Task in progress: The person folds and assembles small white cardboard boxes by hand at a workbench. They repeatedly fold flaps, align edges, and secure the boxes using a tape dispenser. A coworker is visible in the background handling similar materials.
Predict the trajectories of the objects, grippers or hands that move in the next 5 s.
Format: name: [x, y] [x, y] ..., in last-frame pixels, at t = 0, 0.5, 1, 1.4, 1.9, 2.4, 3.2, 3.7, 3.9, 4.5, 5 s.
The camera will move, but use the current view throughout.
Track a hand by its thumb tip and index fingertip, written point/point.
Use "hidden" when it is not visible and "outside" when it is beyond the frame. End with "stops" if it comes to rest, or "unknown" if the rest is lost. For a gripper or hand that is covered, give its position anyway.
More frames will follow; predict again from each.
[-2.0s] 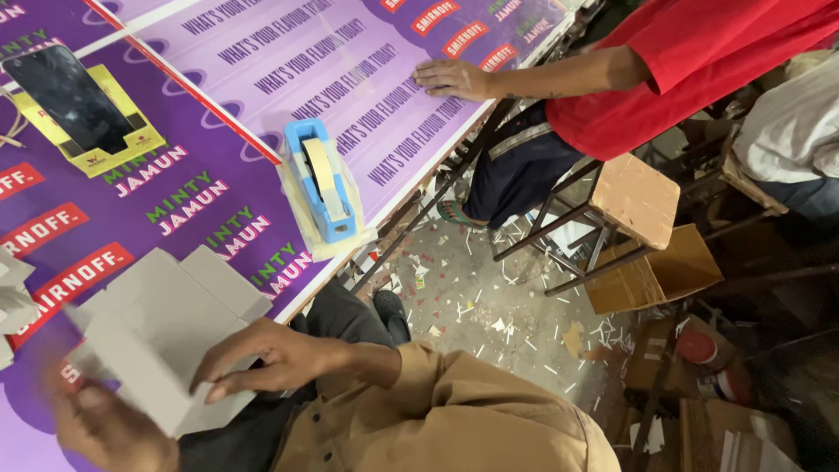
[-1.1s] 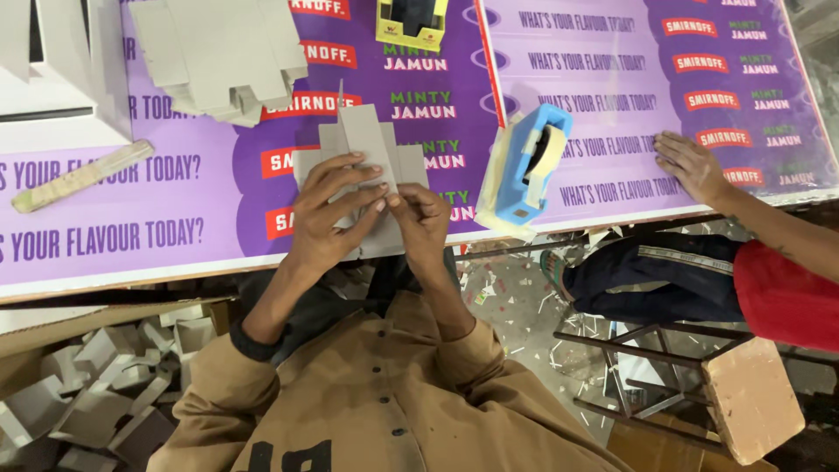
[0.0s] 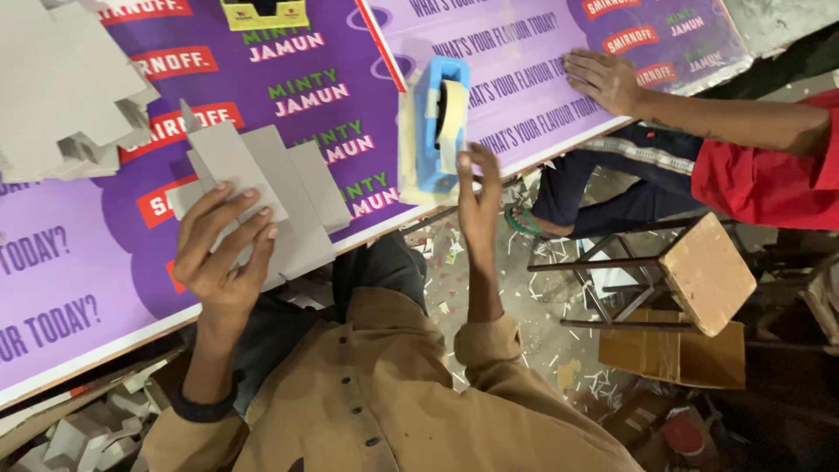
small white cardboard box: [236, 170] [232, 170] [232, 168] [219, 176] [228, 181] [239, 172] [212, 171] [217, 179] [223, 177] [220, 170] [242, 165]
piece of masking tape: hidden hidden [515, 127] [496, 166] [321, 136] [308, 167] [303, 172] [279, 194] [282, 201] [262, 217] [281, 213]
left hand: [274, 225]/[269, 213] [270, 222]/[264, 211] [267, 223]/[262, 211] [262, 228]/[253, 213] [286, 259]/[245, 236] [263, 236]/[250, 195] [233, 245]/[201, 226] [246, 239]/[231, 230] [246, 236]/[239, 233] [269, 276]/[249, 229] [280, 236]/[271, 218]
right hand: [461, 162]/[465, 151] [459, 187]/[467, 198] [454, 163]/[510, 133] [446, 210]/[500, 164] [273, 229]/[327, 136] [287, 223]/[311, 166] [269, 238]/[252, 189] [259, 235]/[264, 182] [277, 239]/[282, 198] [258, 227]/[273, 169] [273, 246]/[295, 180]

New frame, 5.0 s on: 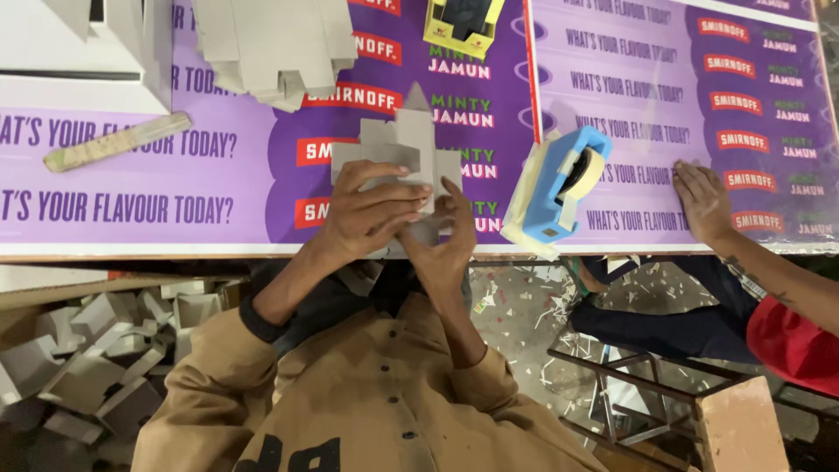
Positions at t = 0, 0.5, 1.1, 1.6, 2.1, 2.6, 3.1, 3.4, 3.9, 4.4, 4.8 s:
small white cardboard box: [416, 151] [404, 260] [394, 158] [406, 152] [413, 143] [414, 154] [409, 159] [409, 154] [411, 150] stops
piece of masking tape: [425, 202] [413, 164] [398, 115] [408, 112] [414, 109] [417, 120] [412, 125] [414, 119] [412, 116] stops
piece of masking tape: hidden hidden hidden hidden hidden hidden hidden [627, 211] [596, 245] [475, 152] [454, 175]
left hand: [420, 220]/[425, 202] [351, 228]/[335, 136] [431, 187]/[405, 146] [414, 204]/[420, 186] [413, 204]/[419, 187] [409, 207]/[416, 195] [410, 209]/[415, 197] [407, 206]/[414, 194] [409, 203]/[417, 191] [403, 215]/[407, 192] [404, 205]/[417, 170]
right hand: [398, 226]/[445, 180] [475, 252]/[455, 225] [411, 193]/[406, 180] [423, 201]/[421, 198] [451, 224]/[471, 198] [570, 220]/[569, 222] [578, 251]/[578, 255] [567, 220]/[622, 214] [563, 263]/[612, 249] [415, 198]/[477, 150] [416, 204]/[443, 178]

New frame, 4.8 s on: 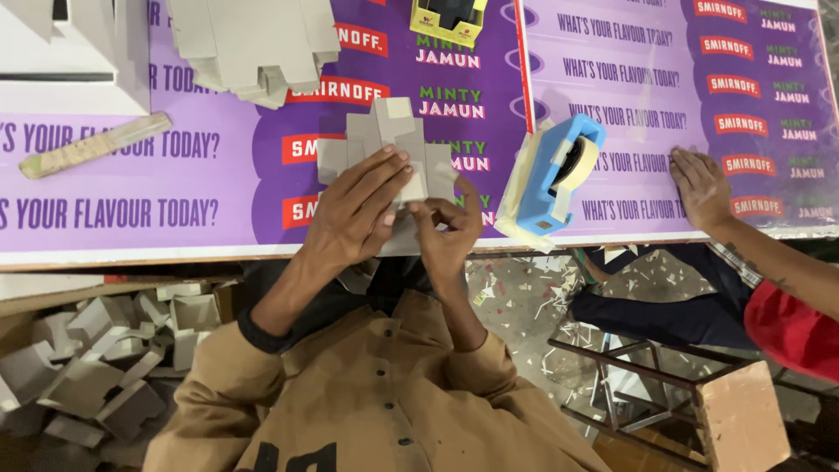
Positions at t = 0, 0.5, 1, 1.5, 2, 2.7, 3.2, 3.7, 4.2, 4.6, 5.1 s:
small white cardboard box: [400, 144] [358, 161] [416, 164] [415, 160] [417, 150] [411, 152] [451, 156] hidden hidden hidden hidden
small white cardboard box: [361, 138] [361, 138] [361, 138] [361, 138] [361, 138] [361, 138] [361, 138] [394, 187] [386, 176] [384, 180] [397, 227]
piece of masking tape: [447, 173] [421, 169] [447, 195] [459, 221] [425, 206] [418, 197] hidden hidden hidden hidden hidden
left hand: [395, 208]/[407, 171] [379, 206]/[346, 185] [384, 221]/[376, 197] [405, 211]/[401, 200] [415, 240]/[422, 203] [411, 211]/[422, 169] [338, 215]/[332, 187] [345, 224]/[343, 190] [355, 204]/[296, 158] [359, 209]/[299, 160] [341, 205]/[378, 196]
right hand: [409, 204]/[435, 177] [379, 218]/[420, 172] [412, 214]/[446, 167] [439, 221]/[460, 203] [423, 208]/[459, 166] [415, 220]/[459, 182] [466, 217]/[498, 196] [423, 199]/[461, 164] [424, 193]/[465, 160] [448, 193]/[458, 171] [499, 265]/[453, 215]

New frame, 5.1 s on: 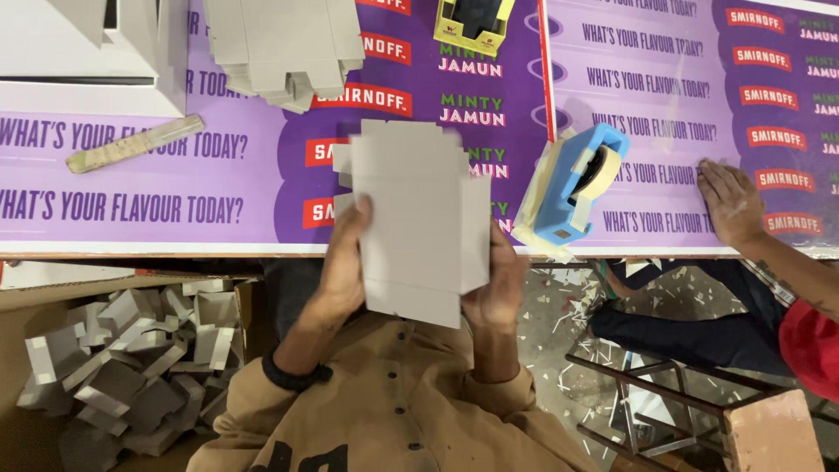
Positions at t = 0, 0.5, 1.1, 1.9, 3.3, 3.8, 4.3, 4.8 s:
small white cardboard box: [413, 226] [422, 210] [431, 151] [446, 158] [426, 157] [435, 160] [428, 156] [426, 155]
piece of masking tape: hidden hidden hidden hidden [647, 207] [631, 252] [514, 168] [470, 178]
left hand: [360, 203]/[396, 197] [382, 172]/[402, 165] [432, 203]/[441, 176] [432, 210]/[438, 200] [420, 210]/[438, 206] [417, 219]/[429, 204] [407, 228]/[407, 207] [411, 203]/[425, 172]
right hand: [512, 268]/[468, 218] [427, 260]/[425, 253] [440, 207]/[437, 197] [610, 236]/[594, 225] [583, 227]/[649, 216] [576, 272]/[642, 266] [429, 222]/[521, 175] [422, 214]/[483, 179]

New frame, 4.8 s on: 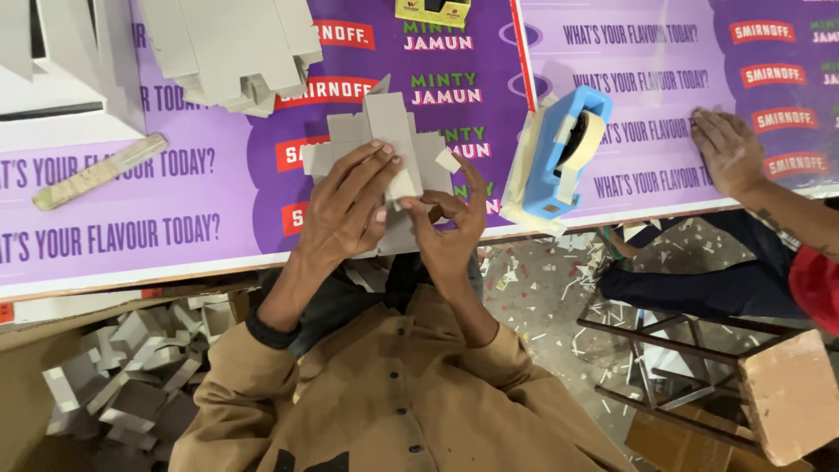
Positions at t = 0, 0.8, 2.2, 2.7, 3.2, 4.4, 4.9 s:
small white cardboard box: [392, 144] [375, 156] [392, 145] [400, 177] [414, 190] [353, 151] [375, 169]
piece of masking tape: [448, 160] [434, 177] [414, 186] hidden hidden hidden hidden
left hand: [387, 196]/[398, 161] [362, 227]/[336, 199] [412, 213]/[408, 179] [375, 226]/[350, 190] [398, 219]/[376, 173] [379, 199]/[367, 146] [360, 213]/[347, 162]
right hand: [403, 204]/[462, 159] [397, 219]/[412, 167] [405, 207]/[442, 161] [420, 228]/[454, 191] [444, 201]/[466, 158] [389, 200]/[391, 174] [407, 205]/[408, 193]

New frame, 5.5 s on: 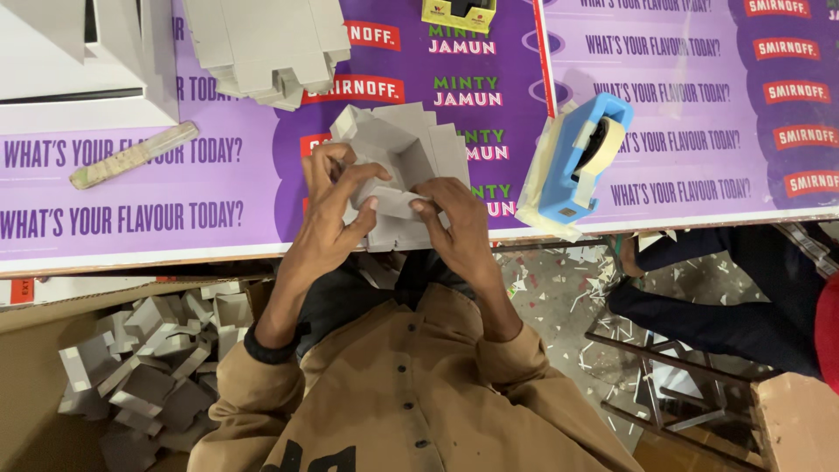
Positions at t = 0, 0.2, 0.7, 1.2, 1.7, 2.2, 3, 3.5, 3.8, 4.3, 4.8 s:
small white cardboard box: [389, 164] [391, 161] [404, 138] [404, 142] [404, 142] [403, 143] [399, 143] [400, 135] [397, 136] [399, 146] [409, 140]
piece of masking tape: hidden hidden hidden hidden hidden hidden hidden [615, 208] [649, 181] [611, 200] [495, 130]
left hand: [380, 204]/[384, 177] [383, 206]/[384, 182] [420, 190]/[416, 162] [410, 197]/[423, 169] [414, 198]/[418, 179] [415, 196]/[421, 182] [410, 196]/[415, 185] [409, 191]/[413, 185] [409, 189]/[413, 181] [408, 195]/[412, 184] [417, 228]/[411, 197]
right hand: [415, 200]/[419, 191] [414, 191]/[417, 191] [420, 197]/[419, 179] [426, 195]/[426, 183] [428, 196]/[434, 188] [425, 195]/[429, 185] [586, 198]/[579, 207] [601, 227]/[610, 212] [578, 202]/[647, 189] [548, 247]/[619, 210] [429, 198]/[507, 131]

